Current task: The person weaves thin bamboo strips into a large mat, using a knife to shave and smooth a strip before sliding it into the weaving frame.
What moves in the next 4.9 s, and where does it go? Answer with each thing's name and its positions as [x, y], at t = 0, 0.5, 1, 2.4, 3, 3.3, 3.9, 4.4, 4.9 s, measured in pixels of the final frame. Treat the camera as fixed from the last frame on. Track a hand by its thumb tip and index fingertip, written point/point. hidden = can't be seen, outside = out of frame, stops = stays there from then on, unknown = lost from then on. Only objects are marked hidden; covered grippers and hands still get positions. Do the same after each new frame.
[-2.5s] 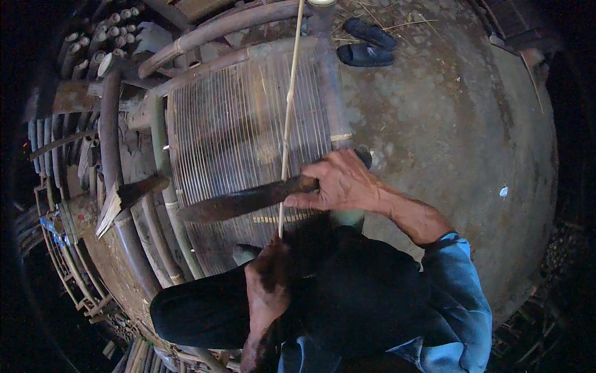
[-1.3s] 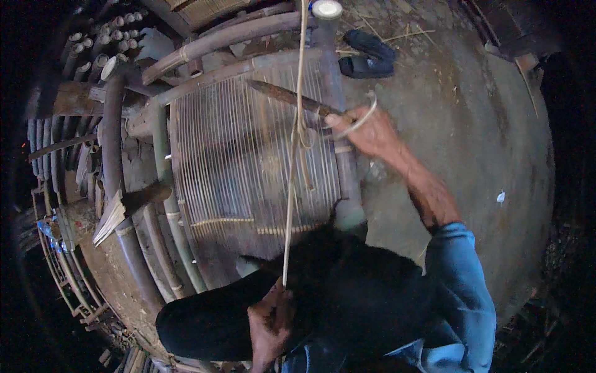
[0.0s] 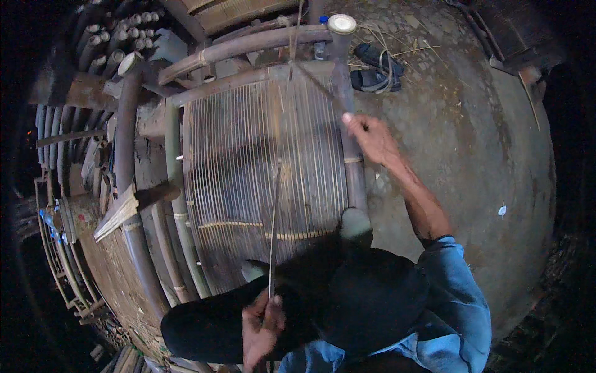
large knife with dark handle: [328, 94] [299, 184] [292, 219] [306, 136] [311, 134] [311, 189] [300, 156] [329, 94] [305, 137]
long thin bamboo strip: [279, 166] [286, 151] [284, 157] [283, 159] [309, 152] [317, 143] [311, 159] [292, 159] [295, 162]
left hand: [279, 300]/[287, 293] [283, 278]/[275, 263] [283, 279]/[280, 266] [280, 319]/[276, 307] [295, 289]/[300, 282] [305, 272]/[313, 266] [295, 303]/[302, 299] [293, 314]/[294, 307] [286, 305]/[284, 293]
right hand: [353, 114]/[357, 130] [312, 203]/[331, 193] [312, 227]/[333, 210] [314, 148]/[337, 144] [329, 151]/[343, 154] [328, 194]/[343, 186] [326, 173]/[344, 166] [350, 114]/[361, 126] [324, 156]/[348, 159]

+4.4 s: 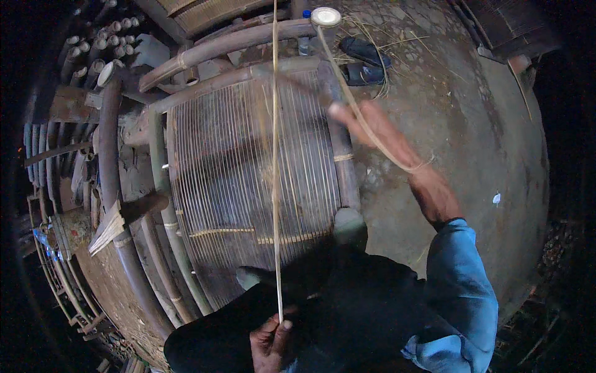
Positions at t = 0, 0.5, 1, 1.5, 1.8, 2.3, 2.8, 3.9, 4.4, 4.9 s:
large knife with dark handle: [312, 91] [288, 139] [330, 48] [293, 155] [300, 144] [332, 53] [289, 177] [295, 142] [295, 142] [303, 77]
long thin bamboo strip: [276, 163] [279, 165] [296, 164] [280, 169] [284, 172] [293, 172] [283, 159] [285, 171] [280, 170] [274, 164]
left hand: [290, 324]/[291, 316] [282, 315]/[279, 303] [285, 326]/[285, 318] [281, 316]/[281, 304] [282, 326]/[284, 314] [284, 336]/[285, 328] [281, 325]/[281, 313] [280, 328]/[282, 321] [280, 329]/[279, 323] [275, 326]/[282, 326]
right hand: [334, 111]/[347, 123] [309, 158]/[335, 159] [341, 69]/[355, 90] [318, 174]/[339, 172] [320, 166]/[338, 166] [347, 74]/[363, 93] [320, 181]/[345, 168] [320, 167]/[344, 164] [319, 160]/[342, 153] [323, 90]/[345, 103]

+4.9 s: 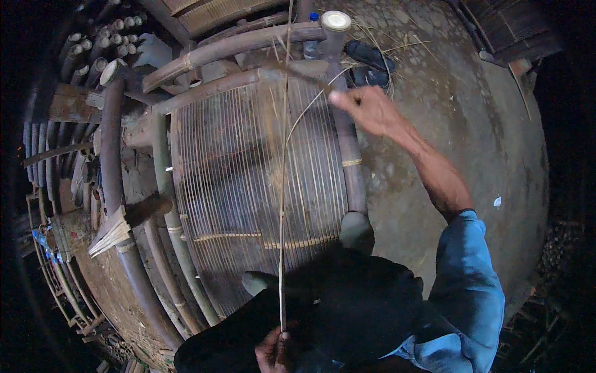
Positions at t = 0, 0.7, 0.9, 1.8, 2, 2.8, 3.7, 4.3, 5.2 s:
large knife with dark handle: [315, 82] [336, 58] [353, 58] [299, 76] stops
long thin bamboo strip: [283, 170] [284, 174] [265, 175] [211, 168] [208, 154] [191, 155] [155, 197] [177, 233] [222, 267]
long curved bamboo shaving: [315, 99] [315, 99] [315, 99] [315, 99] [315, 99] [317, 109] outside hidden hidden
left hand: [285, 332]/[292, 332] [288, 334]/[282, 323] [275, 336]/[275, 330] [221, 337]/[217, 325] [218, 336]/[211, 320] [207, 329]/[208, 318] [172, 327]/[172, 315] [197, 329]/[192, 323] [226, 304]/[229, 301]
right hand: [334, 96]/[354, 109] [352, 75]/[368, 92] [362, 78]/[376, 93] [253, 79]/[234, 49] [237, 78]/[226, 65] [321, 132]/[302, 115] [451, 13]/outside [195, 112]/[173, 113] [211, 213]/[176, 208]

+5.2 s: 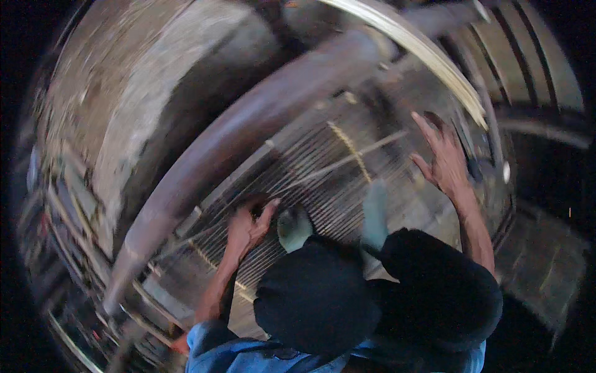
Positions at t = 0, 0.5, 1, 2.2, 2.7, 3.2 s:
long thin bamboo strip: [321, 173] [276, 212] [273, 208] [268, 207] [270, 217] [272, 217]
left hand: [271, 203]/[265, 200] [196, 240]/[198, 254] [187, 241]/[190, 254] [189, 237]/[194, 251] [174, 250]/[186, 264] [171, 251]/[177, 258]
right hand: [419, 157]/[419, 119] [388, 145]/[397, 138] [379, 145]/[386, 137] [382, 140]/[394, 136] [388, 137]/[399, 132] [377, 160]/[388, 149]

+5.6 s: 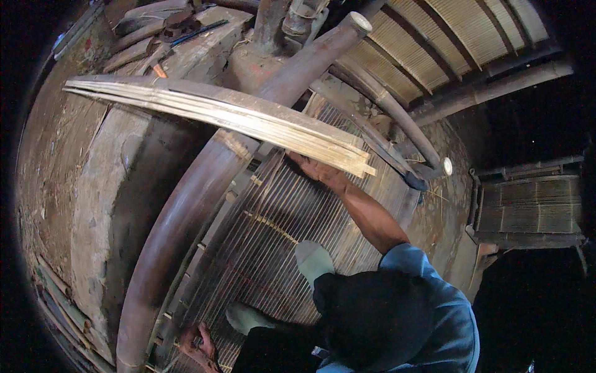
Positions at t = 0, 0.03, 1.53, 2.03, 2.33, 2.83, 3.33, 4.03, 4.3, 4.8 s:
long thin bamboo strip: [237, 224] [239, 221] hidden hidden [190, 272] hidden hidden hidden hidden [179, 296]
left hand: [199, 323]/[201, 327] [200, 323]/[203, 328] [182, 316]/[177, 316] [176, 313]/[171, 313] [169, 311]/[159, 312] [169, 321]/[162, 322] [173, 329]/[157, 334] [181, 329]/[164, 332] [187, 324]/[175, 328] [193, 347]/[196, 343]
right hand: [307, 163]/[302, 136] [300, 165]/[298, 139] [288, 136]/[298, 128] [254, 196]/[249, 187] [226, 221]/[222, 212] [240, 216]/[236, 209] [228, 271]/[219, 253] [187, 293]/[183, 284] [193, 286]/[185, 275] [191, 336]/[177, 325]

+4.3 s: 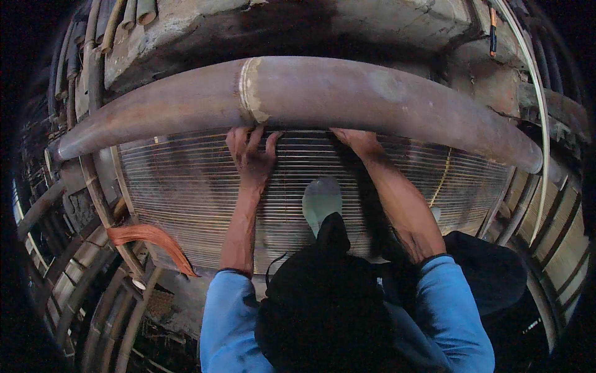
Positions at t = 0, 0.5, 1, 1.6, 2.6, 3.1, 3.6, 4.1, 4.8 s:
long thin bamboo strip: hidden [343, 117] [276, 114] hidden hidden hidden [332, 116] stops
left hand: [269, 135]/[256, 125] [286, 173]/[286, 170] [230, 116]/[222, 118] [295, 122]/[292, 129] [308, 121]/[295, 120] [245, 114]/[258, 125] [253, 114]/[240, 114] [277, 104]/[271, 104] [242, 126]/[232, 116]
right hand: [326, 117]/[332, 102] [287, 157]/[286, 131] [303, 120]/[308, 119] [317, 94]/[302, 95] [309, 104]/[300, 90] [313, 116]/[313, 105] [450, 236]/[443, 216] [504, 171]/[511, 166] [551, 224]/[557, 194]

